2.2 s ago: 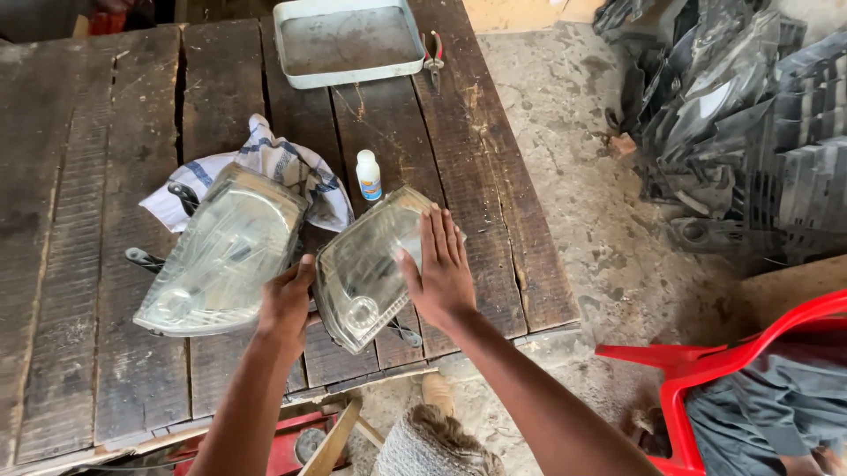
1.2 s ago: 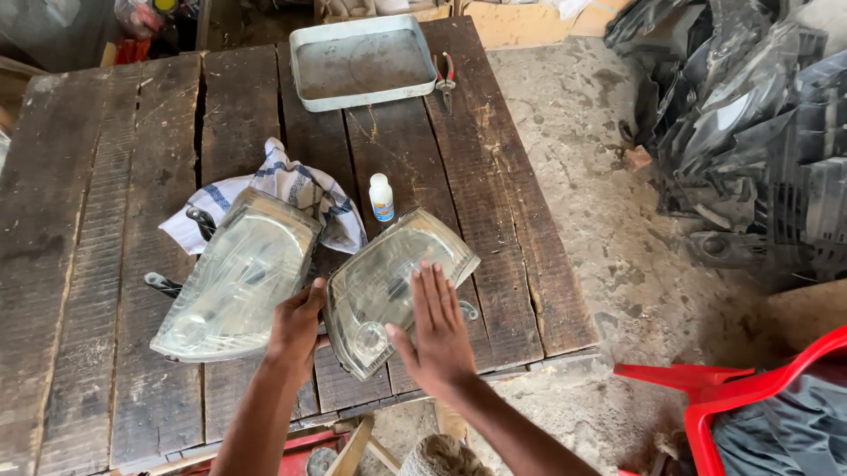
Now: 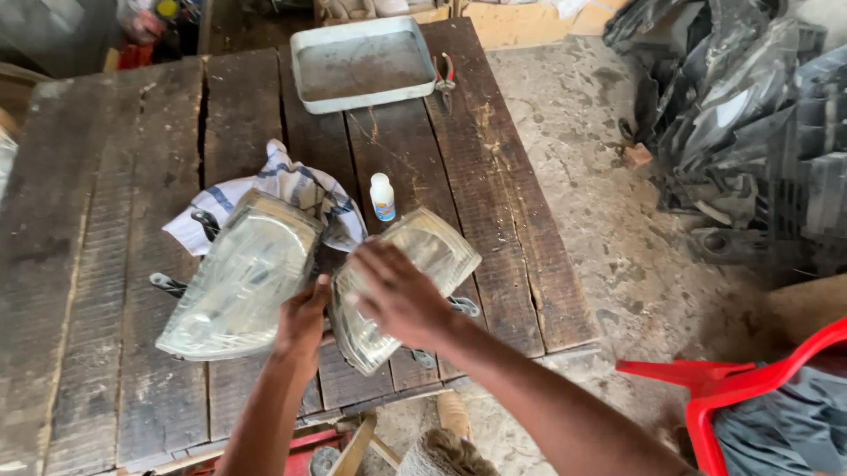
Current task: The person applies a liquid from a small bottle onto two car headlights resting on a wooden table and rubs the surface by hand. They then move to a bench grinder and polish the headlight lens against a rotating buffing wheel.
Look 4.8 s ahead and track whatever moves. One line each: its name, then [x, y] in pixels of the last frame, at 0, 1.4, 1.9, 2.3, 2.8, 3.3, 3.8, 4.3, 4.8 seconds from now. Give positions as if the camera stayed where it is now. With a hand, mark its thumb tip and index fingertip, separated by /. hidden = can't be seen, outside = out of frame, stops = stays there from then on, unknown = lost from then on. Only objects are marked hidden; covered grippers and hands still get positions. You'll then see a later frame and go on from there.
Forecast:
right hand: [351, 299]/[344, 260] [360, 301]/[380, 252] [326, 342]/[314, 292] [359, 336]/[367, 287] [384, 308]/[404, 262] [357, 351]/[354, 295] [379, 295]/[400, 246] [415, 287]/[439, 248] [337, 308]/[346, 256]

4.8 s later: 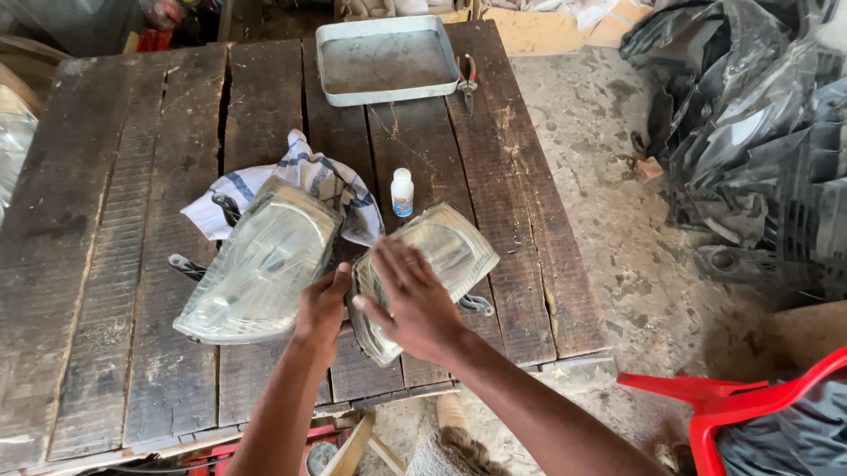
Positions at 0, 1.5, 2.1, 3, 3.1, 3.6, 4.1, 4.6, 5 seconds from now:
clear car headlight: [420, 280] [420, 280] [418, 279] [418, 278] [420, 278] [423, 277] [419, 278] [426, 289] [429, 296]
left hand: [348, 264]/[347, 271] [348, 262]/[346, 267] [344, 263]/[356, 272] [351, 261]/[349, 266] [351, 259]/[349, 265] [359, 259]/[353, 264] [341, 264]/[359, 274] [352, 273]/[351, 274] [358, 282]/[359, 279]
right hand: [358, 300]/[368, 248] [404, 260]/[423, 223] [414, 342]/[445, 285] [386, 283]/[379, 247] [385, 290]/[383, 265] [364, 291]/[359, 251] [430, 313]/[457, 263] [404, 237]/[417, 200] [385, 274]/[381, 237]

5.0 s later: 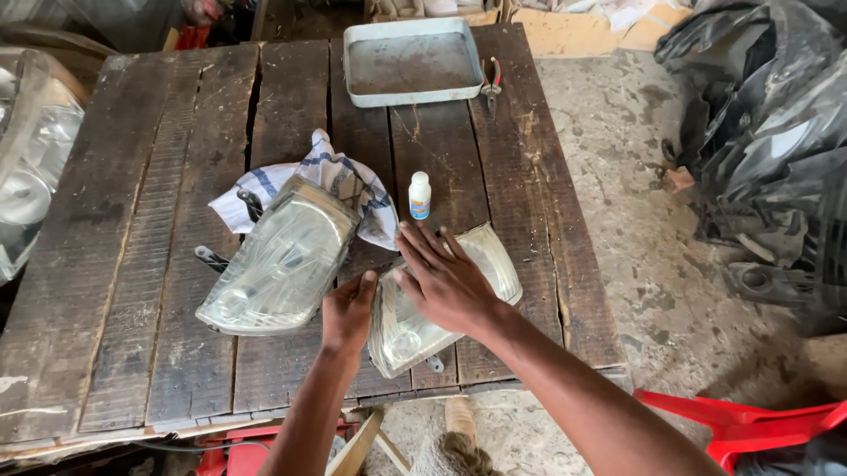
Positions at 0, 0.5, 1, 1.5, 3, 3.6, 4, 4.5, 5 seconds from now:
clear car headlight: [439, 299] [442, 297] [436, 289] [435, 286] [443, 352] [468, 410] [465, 398] [477, 420] [479, 446]
left hand: [370, 280]/[372, 278] [372, 268]/[375, 266] [369, 266]/[378, 271] [361, 270]/[368, 275] [382, 453]/[384, 418] outside outside outside outside
right hand: [397, 275]/[395, 239] [407, 296]/[408, 263] [482, 328]/[481, 314] [432, 365]/[452, 328] [492, 394]/[513, 390] [522, 433]/[543, 427] [524, 456]/[550, 454] [538, 466]/[551, 462] outside

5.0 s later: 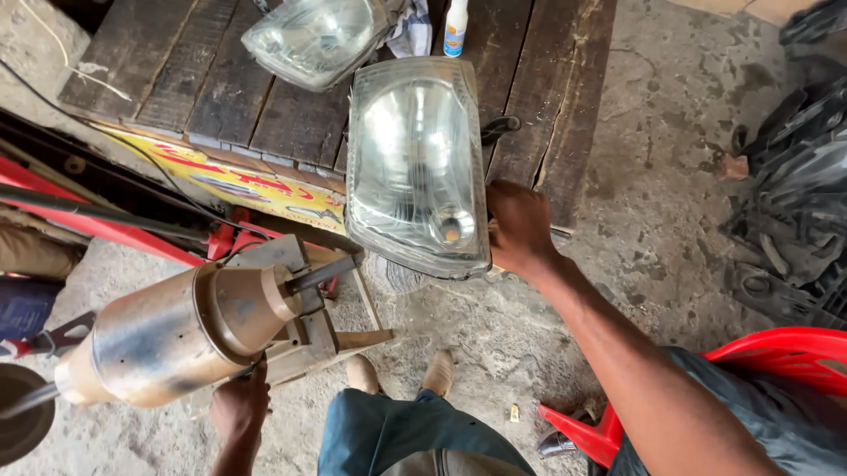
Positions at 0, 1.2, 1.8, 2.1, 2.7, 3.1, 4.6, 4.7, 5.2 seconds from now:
clear car headlight: [417, 168] [408, 176] [418, 189] [428, 201] [466, 303] [446, 400] [426, 385] [429, 383] [442, 386]
left hand: [260, 359]/[269, 393] [263, 372]/[262, 385] [256, 378]/[253, 397] [255, 378]/[248, 380] [344, 316]/[383, 328] [346, 323]/[419, 324] [372, 310]/[406, 323] [373, 309]/[409, 323] [382, 321]/[417, 329]
right hand: [460, 212]/[481, 225] [456, 224]/[476, 238] [460, 241]/[485, 250] [467, 253]/[487, 255] [507, 358]/[527, 354] [487, 451]/[520, 435] [450, 331]/[448, 332] [431, 330]/[429, 336] [431, 351]/[420, 326]

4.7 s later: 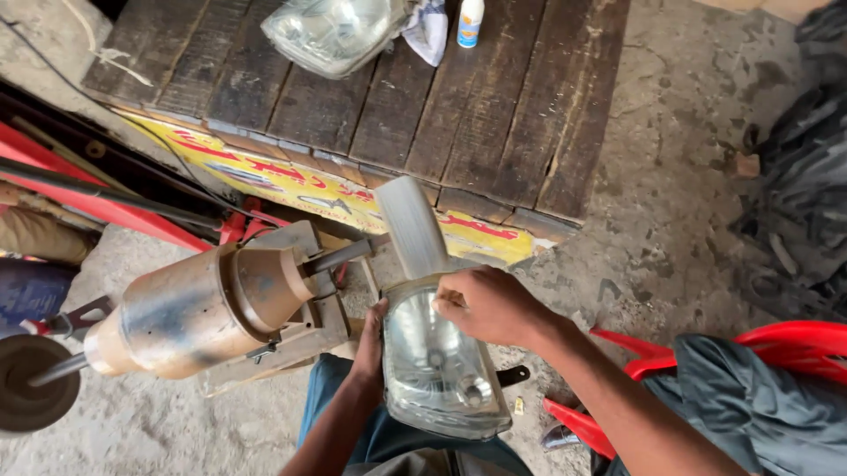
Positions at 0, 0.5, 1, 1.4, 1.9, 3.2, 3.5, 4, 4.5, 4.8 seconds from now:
clear car headlight: [441, 357] [453, 360] [461, 347] [461, 340] [453, 353] [435, 358] [447, 353] [442, 351] [433, 355] [442, 352]
left hand: [387, 286]/[420, 302] [396, 297]/[428, 308] [400, 301]/[434, 309] [402, 289]/[436, 299] [401, 300]/[427, 307] [397, 317]/[405, 322] [414, 310]/[419, 313] [409, 306]/[417, 305] [391, 312]/[404, 312] [403, 307]/[415, 309]
right hand: [444, 304]/[442, 311] [444, 325]/[432, 302] [478, 285]/[502, 299] [451, 285]/[462, 296] [456, 294]/[473, 303] [456, 314]/[454, 305] [472, 307]/[471, 299] [466, 301]/[469, 301] [451, 304]/[452, 303] [463, 301]/[464, 300]

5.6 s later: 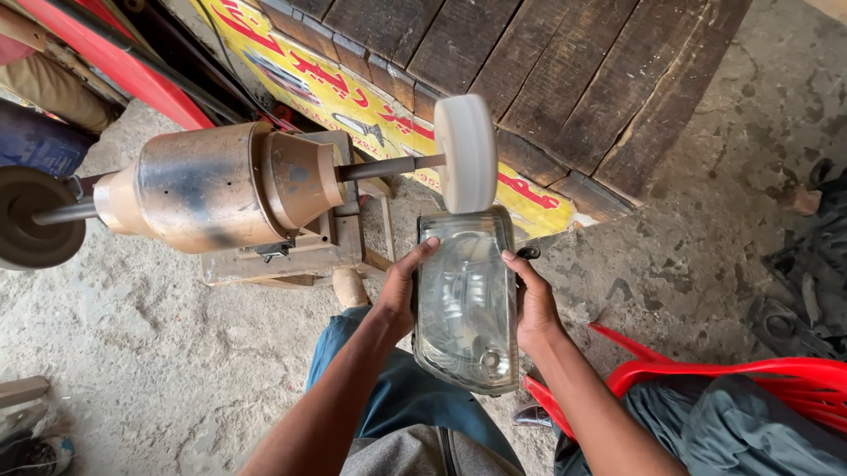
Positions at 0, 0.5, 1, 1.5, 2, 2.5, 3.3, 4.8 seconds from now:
clear car headlight: [466, 301] [454, 299] [485, 295] [447, 299] [471, 296] [469, 298] [450, 303] [472, 294]
left hand: [444, 242]/[448, 249] [427, 237]/[437, 248] [463, 234]/[466, 246] [416, 240]/[428, 251] [448, 239]/[451, 245] [446, 239]/[449, 244] [424, 248]/[430, 252] [447, 233]/[454, 248]
right hand: [503, 253]/[497, 258] [485, 248]/[483, 255] [522, 251]/[517, 257] [478, 250]/[478, 255] [505, 249]/[502, 257] [504, 251]/[500, 257] [484, 256]/[483, 255] [505, 233]/[491, 250]

